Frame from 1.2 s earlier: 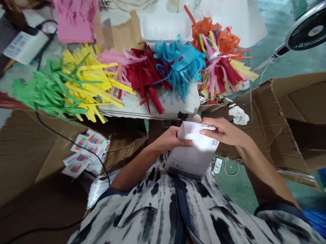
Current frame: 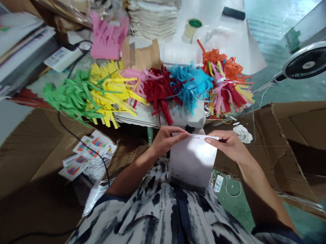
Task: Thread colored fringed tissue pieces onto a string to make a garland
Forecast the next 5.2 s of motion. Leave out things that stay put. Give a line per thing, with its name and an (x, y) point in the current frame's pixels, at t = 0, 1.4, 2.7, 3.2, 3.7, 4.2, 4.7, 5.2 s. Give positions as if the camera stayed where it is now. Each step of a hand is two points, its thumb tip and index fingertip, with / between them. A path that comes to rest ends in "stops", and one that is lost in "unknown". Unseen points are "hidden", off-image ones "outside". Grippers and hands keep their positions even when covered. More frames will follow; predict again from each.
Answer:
white printed garland packet: (193, 163) (200, 151) (185, 121) (183, 115) (179, 121) stops
tan sticker backing sheet: (143, 56) (143, 56) (143, 56) (143, 56) (143, 56) outside (177, 67) (211, 100)
left hand: (191, 135)/(188, 136) (205, 177)/(211, 181) (164, 55)/(176, 75) unknown
right hand: (205, 139)/(208, 145) (219, 171)/(211, 174) (196, 64)/(198, 74) (182, 62)/(182, 65) (168, 72)/(167, 76) (162, 73)/(162, 72) (200, 58)/(197, 63) (284, 71)/(256, 92)

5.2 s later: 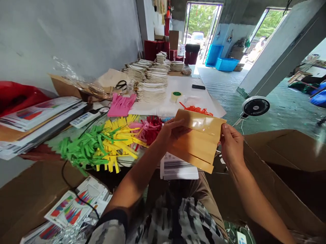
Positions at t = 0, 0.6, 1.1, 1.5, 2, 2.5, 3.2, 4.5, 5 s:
tan sticker backing sheet: (196, 139) (206, 149) (210, 163) (198, 169) (192, 169) (187, 168) (193, 180) (183, 179) (180, 181)
left hand: (184, 120)/(184, 119) (191, 124)/(192, 123) (212, 138)/(214, 135) (211, 142)/(208, 146) (207, 142)/(204, 147) (208, 147)/(200, 153) (205, 149)/(203, 153) (199, 151)/(200, 157) (197, 151)/(196, 158)
right hand: (223, 123)/(218, 133) (233, 133)/(231, 141) (228, 139)/(224, 148) (219, 148)/(216, 143) (216, 151)/(214, 148) (211, 154)/(210, 151) (211, 155)/(213, 146) (206, 157)/(205, 153) (205, 158)/(204, 156)

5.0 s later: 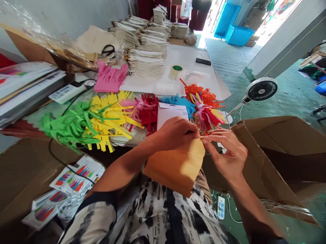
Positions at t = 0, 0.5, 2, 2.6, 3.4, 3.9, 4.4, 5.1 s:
white printed garland packet: (169, 113) (169, 113) (173, 134) (173, 134) (173, 135) (169, 125) (177, 104) (178, 128)
tan sticker backing sheet: (176, 164) (172, 164) (128, 120) stops
left hand: (196, 134)/(194, 141) (191, 135)/(192, 139) (165, 107)/(159, 109) (165, 107)/(158, 109) (165, 107)/(160, 108) (162, 95)/(164, 97) (157, 109)/(157, 109) (159, 118)/(165, 119)
right hand: (204, 142)/(204, 140) (200, 139)/(199, 139) (173, 106)/(175, 109) (172, 108)/(173, 109) (173, 108)/(179, 100) (179, 98)/(185, 105) (188, 100)/(183, 106) (193, 131)/(192, 123)

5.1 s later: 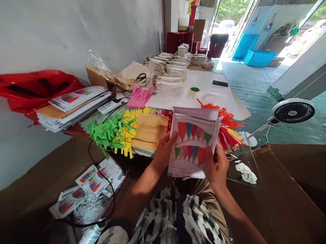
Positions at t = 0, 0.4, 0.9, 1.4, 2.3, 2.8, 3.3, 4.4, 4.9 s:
white printed garland packet: (194, 144) (194, 154) (197, 162) (194, 165) (195, 181) (199, 158) (214, 132) (180, 126) (184, 125)
multicolored tissue tassel bundle: (229, 136) (229, 136) (229, 136) (229, 136) (229, 136) (229, 136) (229, 136) hidden (216, 147)
left hand: (177, 133)/(182, 134) (178, 138)/(182, 144) (183, 147)/(184, 150) (177, 143)/(184, 152) (182, 151)/(183, 146) (187, 153)/(178, 131) (206, 159)/(201, 118) (181, 142)/(203, 130) (197, 143)/(198, 133)
right hand: (208, 149)/(207, 140) (208, 157)/(209, 146) (216, 161)/(229, 151) (215, 165)/(221, 159) (220, 173)/(226, 164) (218, 168)/(230, 164) (228, 158)/(246, 152) unknown

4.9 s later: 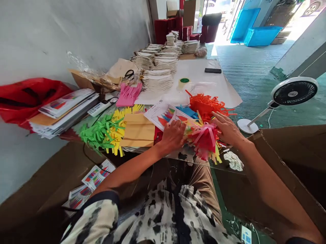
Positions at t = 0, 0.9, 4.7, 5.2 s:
white printed garland packet: (169, 119) (171, 114) (193, 144) (198, 145)
multicolored tissue tassel bundle: (205, 138) (201, 129) hidden hidden
left hand: (183, 137)/(184, 126) (188, 128)/(188, 125) (178, 132)/(180, 128) (180, 135)/(183, 131)
right hand: (218, 130)/(211, 122) (197, 148)/(193, 139) unknown

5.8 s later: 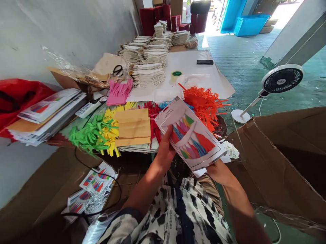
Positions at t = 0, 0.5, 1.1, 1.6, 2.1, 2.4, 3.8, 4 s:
white printed garland packet: (188, 136) (180, 117) (206, 137) (186, 143) (188, 146) (189, 161) (192, 157) (194, 159)
left hand: (173, 125)/(176, 122) (159, 116)/(166, 110) (182, 157)/(182, 164) (186, 154)/(179, 149) (178, 165)/(178, 151) (179, 174)/(182, 158) (185, 172)/(187, 161) (186, 172)/(187, 161)
right hand: (192, 160)/(189, 144) (206, 156)/(211, 147) (195, 148)/(194, 142) (191, 160)/(195, 148) (217, 155)/(220, 142) (213, 168)/(200, 165) unknown

